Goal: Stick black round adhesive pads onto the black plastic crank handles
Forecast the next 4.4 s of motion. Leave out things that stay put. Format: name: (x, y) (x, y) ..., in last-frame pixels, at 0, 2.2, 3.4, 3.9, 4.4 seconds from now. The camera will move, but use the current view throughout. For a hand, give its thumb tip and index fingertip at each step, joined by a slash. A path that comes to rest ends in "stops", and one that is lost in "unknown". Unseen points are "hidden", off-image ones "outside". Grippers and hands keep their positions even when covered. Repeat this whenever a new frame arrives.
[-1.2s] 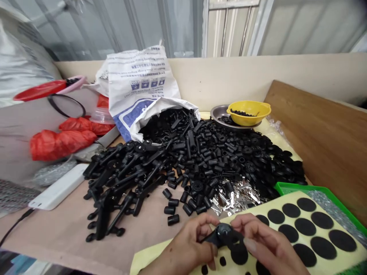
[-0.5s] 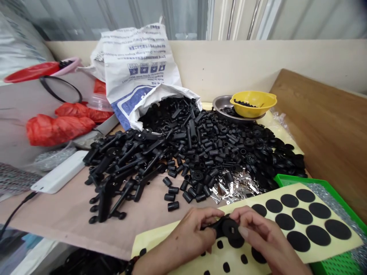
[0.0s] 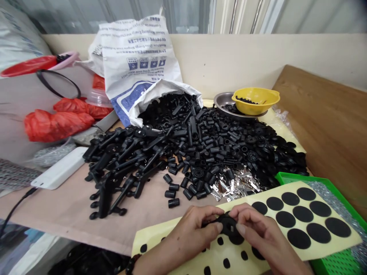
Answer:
black plastic crank handle: hidden hidden hidden (156, 186) (203, 222)
yellow adhesive pad backing sheet: (248, 234) (234, 252) (233, 244) stops
left hand: (221, 226)/(226, 218) (147, 268)/(160, 244) (155, 205)/(163, 190) (151, 195)/(154, 179) (207, 235)/(210, 213)
right hand: (236, 223)/(243, 235) (240, 250)/(234, 239) unknown

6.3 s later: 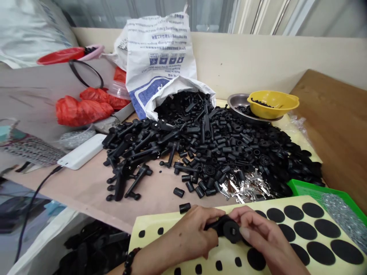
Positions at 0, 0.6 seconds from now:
left hand: (208, 238)/(230, 234) (216, 235)/(229, 237)

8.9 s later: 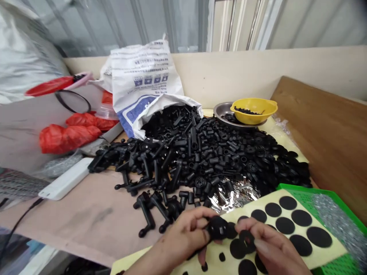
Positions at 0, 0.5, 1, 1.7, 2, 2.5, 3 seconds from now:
black plastic crank handle: (210, 231) (222, 241) (222, 247) (222, 250) stops
black round adhesive pad: hidden (238, 245) (236, 249) (236, 251) stops
left hand: (215, 228)/(218, 218) (223, 228)/(235, 236) (224, 230)/(236, 240) (226, 238)/(238, 248) (227, 238)/(241, 247) (226, 245)/(235, 253) (231, 253)/(232, 250)

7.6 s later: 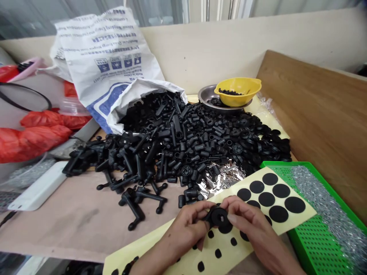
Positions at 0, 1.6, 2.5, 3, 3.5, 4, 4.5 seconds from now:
black plastic crank handle: (209, 218) (209, 223) (239, 257) (211, 228) outside hidden hidden
black round adhesive pad: (220, 217) (219, 218) (251, 237) (219, 212) hidden hidden hidden
yellow adhesive pad backing sheet: (222, 228) (222, 228) (222, 228) (222, 228) (219, 238) (212, 241) (216, 232)
left hand: (216, 225)/(221, 212) (217, 230)/(216, 216) (260, 242)/(248, 225) (215, 209)/(215, 221) outside (201, 256)/(213, 247) (219, 237)/(221, 227)
right hand: (228, 215)/(233, 225) (227, 221)/(231, 230) (254, 226)/(249, 236) (230, 222)/(223, 200) (242, 227)/(241, 220) (232, 227)/(226, 222) (235, 224)/(229, 222)

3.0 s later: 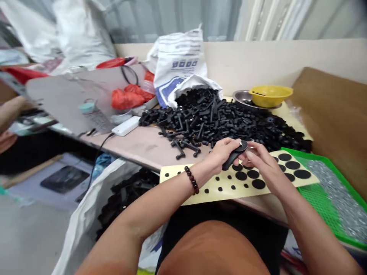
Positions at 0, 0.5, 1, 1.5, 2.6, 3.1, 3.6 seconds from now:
black plastic crank handle: (234, 156) (133, 164) hidden hidden hidden hidden hidden
black plastic crank handle: (190, 147) (190, 147) (190, 147) (190, 147) (190, 147) (179, 141) (215, 160)
black round adhesive pad: (241, 176) (241, 176) (241, 176) (238, 178) hidden hidden (238, 158)
yellow adhesive pad backing sheet: (236, 176) (233, 178) (229, 174) (232, 174) (233, 155) stops
left hand: (241, 141)/(239, 148) (140, 164)/(140, 163) (220, 183)/(229, 180) (232, 183)/(235, 178) (196, 152)/(198, 151) (185, 149)/(188, 134) (219, 166)/(223, 156)
right hand: (248, 151)/(244, 145) (253, 173)/(252, 174) (244, 177)/(239, 176) (246, 179)/(241, 177) unknown

